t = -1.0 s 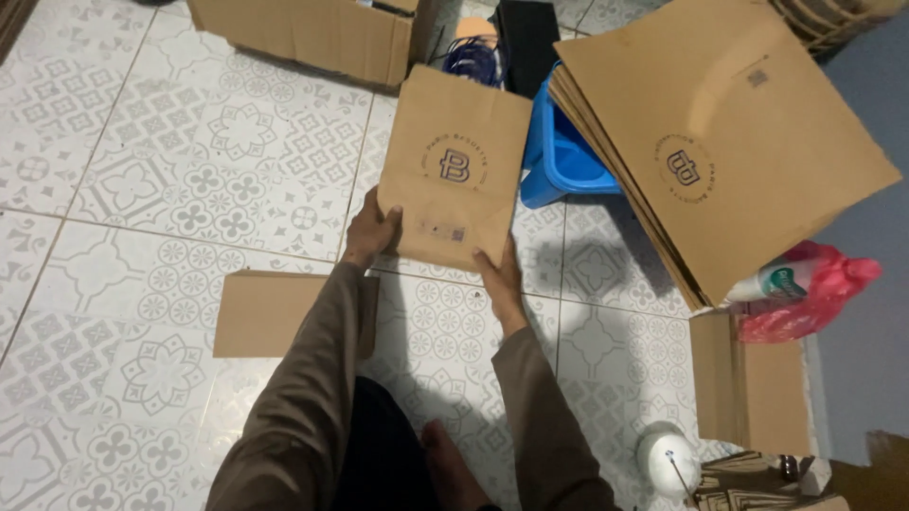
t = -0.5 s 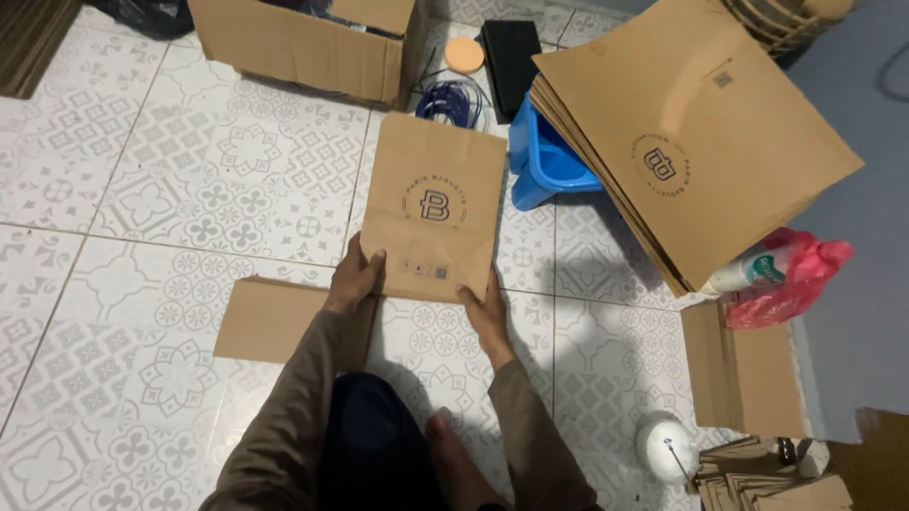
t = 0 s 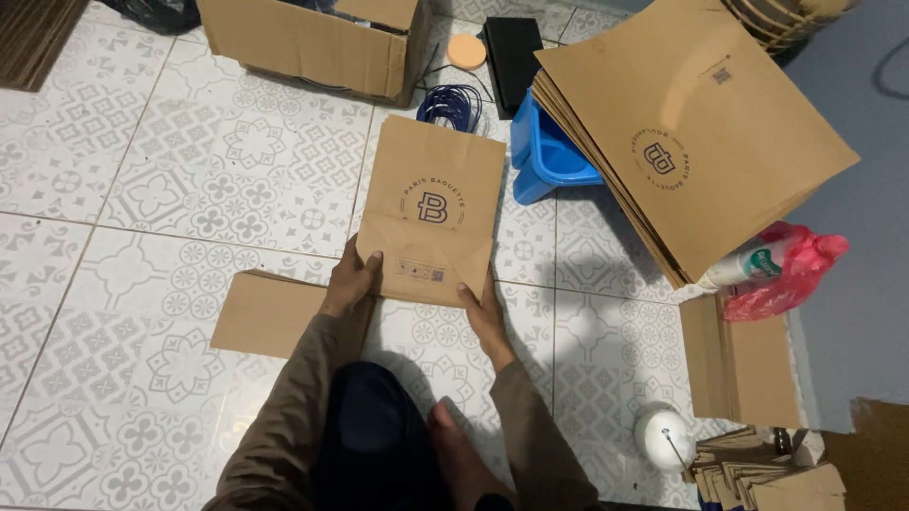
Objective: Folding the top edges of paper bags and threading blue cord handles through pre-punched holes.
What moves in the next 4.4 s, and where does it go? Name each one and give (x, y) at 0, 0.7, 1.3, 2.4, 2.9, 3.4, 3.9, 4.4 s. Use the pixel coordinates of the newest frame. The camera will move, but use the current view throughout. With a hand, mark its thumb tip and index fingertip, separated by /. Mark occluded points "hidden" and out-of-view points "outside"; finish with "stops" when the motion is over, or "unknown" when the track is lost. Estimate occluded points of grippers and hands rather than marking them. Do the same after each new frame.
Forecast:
stack of brown paper bags with blue cord handles: (430, 212) (400, 202) (406, 193) (392, 180) (375, 179) (370, 176) (381, 194) (377, 196)
left hand: (382, 246)/(359, 232) (345, 242)/(327, 227) (347, 219)/(336, 203) (316, 196)/(285, 194) (297, 174)/(266, 176) (315, 216)/(296, 219) (304, 203)/(292, 204) (293, 222)/(290, 223)
right hand: (457, 279)/(486, 258) (424, 272)/(456, 250) (413, 266)/(453, 252) (384, 263)/(421, 254) (360, 258)/(382, 247) (482, 168)/(485, 169) (459, 231)/(472, 233) (462, 227)/(475, 225)

